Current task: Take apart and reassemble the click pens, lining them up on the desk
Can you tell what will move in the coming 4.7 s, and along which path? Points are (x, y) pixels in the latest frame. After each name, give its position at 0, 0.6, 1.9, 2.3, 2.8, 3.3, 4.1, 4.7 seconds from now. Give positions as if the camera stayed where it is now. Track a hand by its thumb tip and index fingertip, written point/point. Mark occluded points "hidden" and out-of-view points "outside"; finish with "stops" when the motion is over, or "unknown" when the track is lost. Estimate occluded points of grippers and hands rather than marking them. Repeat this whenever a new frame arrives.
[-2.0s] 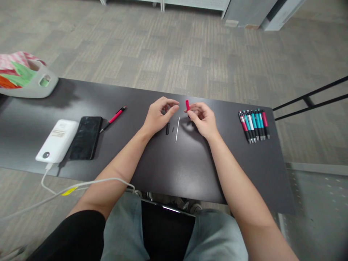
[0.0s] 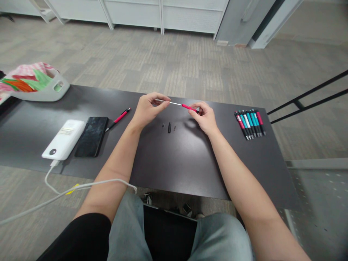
red click pen (barrel): (189, 108) (188, 109) (184, 112) (183, 112) (181, 114) (186, 112) (188, 109) (184, 113)
thin white ink refill: (169, 102) (168, 104) (176, 102) (177, 103) (176, 104) (183, 100) (186, 95) (175, 105)
small pen spring: (175, 128) (175, 128) (175, 128) (175, 128) (175, 128) (175, 128) (177, 126) (169, 96)
left hand: (174, 102)/(169, 103) (177, 105)/(168, 100) (181, 106)/(176, 102) (182, 103)/(177, 106) (182, 105)/(176, 106) (186, 117)/(180, 110) (182, 128)/(175, 124) (171, 94)/(164, 93)
right hand: (185, 110)/(188, 110) (185, 111)/(187, 111) (179, 117)/(181, 114) (179, 117)/(180, 115) (179, 118)/(180, 117) (178, 115)/(183, 114) (181, 112)/(186, 111) (179, 119)/(183, 117)

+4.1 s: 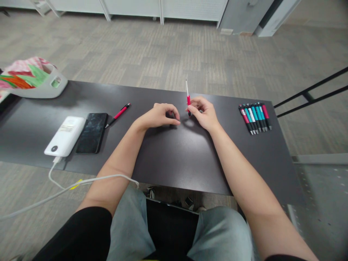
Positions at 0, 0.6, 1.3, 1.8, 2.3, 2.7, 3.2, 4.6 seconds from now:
thin white ink refill: (187, 88) (176, 99) (176, 99) (177, 100) (176, 100) (176, 100) (177, 101) (184, 93)
small pen spring: (178, 122) (169, 90) (168, 89) (168, 90) (168, 89) (168, 90) (173, 96) (181, 87)
left hand: (183, 124)/(176, 120) (171, 88)/(164, 87) (169, 88)/(162, 86) (168, 89)/(163, 86) (170, 88)/(162, 86) (169, 89)/(162, 86) (178, 96)/(169, 91) (182, 119)/(175, 111)
right hand: (182, 106)/(187, 106) (180, 114)/(184, 112) (180, 113)/(184, 111) (181, 114)/(184, 111) (181, 114)/(184, 111) (181, 114)/(185, 111) (179, 114)/(184, 112) (182, 109)/(188, 107)

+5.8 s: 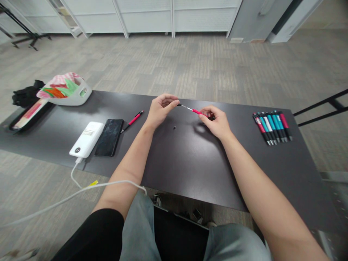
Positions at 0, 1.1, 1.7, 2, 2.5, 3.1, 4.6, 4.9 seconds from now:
black pen grip section: (177, 104) (188, 109) (190, 111) stops
left hand: (181, 101)/(176, 99) (189, 105)/(182, 106) (192, 112)/(183, 108) (192, 112)/(183, 109) (193, 113)/(184, 109) (193, 114)/(184, 110) (194, 112)/(186, 112) (195, 112)/(187, 112)

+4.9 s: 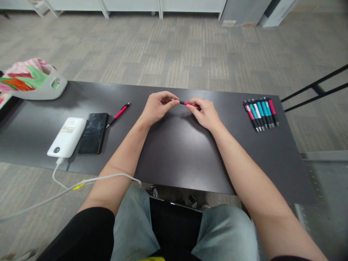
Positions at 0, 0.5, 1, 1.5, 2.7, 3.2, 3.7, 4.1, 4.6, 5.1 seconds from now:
black pen grip section: (182, 102) (185, 94) (181, 99) (180, 100) (181, 102) stops
small metal pen tip cone: (165, 119) (167, 107) (169, 93) (170, 96) (175, 99) (175, 99) (176, 98) (177, 99) stops
left hand: (185, 101)/(177, 102) (170, 123)/(167, 117) (173, 96)/(167, 90) (175, 100)/(166, 93) (180, 100)/(174, 100) (180, 100)/(174, 99) (181, 100)/(176, 99) (182, 100)/(178, 100) (183, 98)/(176, 99) (185, 100)/(177, 101)
right hand: (182, 105)/(185, 109) (185, 98)/(191, 104) (180, 105)/(188, 107) (180, 105)/(187, 107) (182, 103)/(185, 109) (180, 106)/(186, 109) (182, 103)/(185, 111) (183, 104)/(186, 109) (179, 107)/(187, 109) (182, 104)/(188, 110)

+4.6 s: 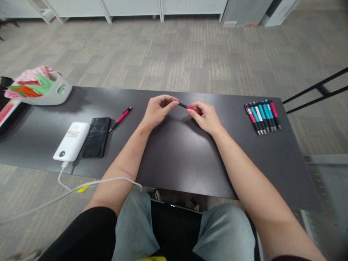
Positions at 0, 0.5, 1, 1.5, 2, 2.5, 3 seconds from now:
red click pen (barrel): (192, 109) (191, 109) (198, 103) (202, 107) (216, 112) (224, 124) (244, 118)
black pen grip section: (183, 105) (184, 106) (187, 105) (194, 117) (212, 126) (229, 134) hidden
small metal pen tip cone: (178, 102) (179, 105) (180, 106) (189, 124) hidden hidden hidden
left hand: (183, 102)/(177, 103) (185, 105)/(177, 105) (188, 109)/(179, 107) (179, 101)/(172, 105) (178, 106)/(174, 110) stops
right hand: (180, 111)/(188, 113) (183, 108)/(188, 114) (194, 98)/(205, 96) (199, 94)/(208, 93) (203, 110)/(211, 109) (229, 137)/(232, 139) (250, 131)/(249, 134)

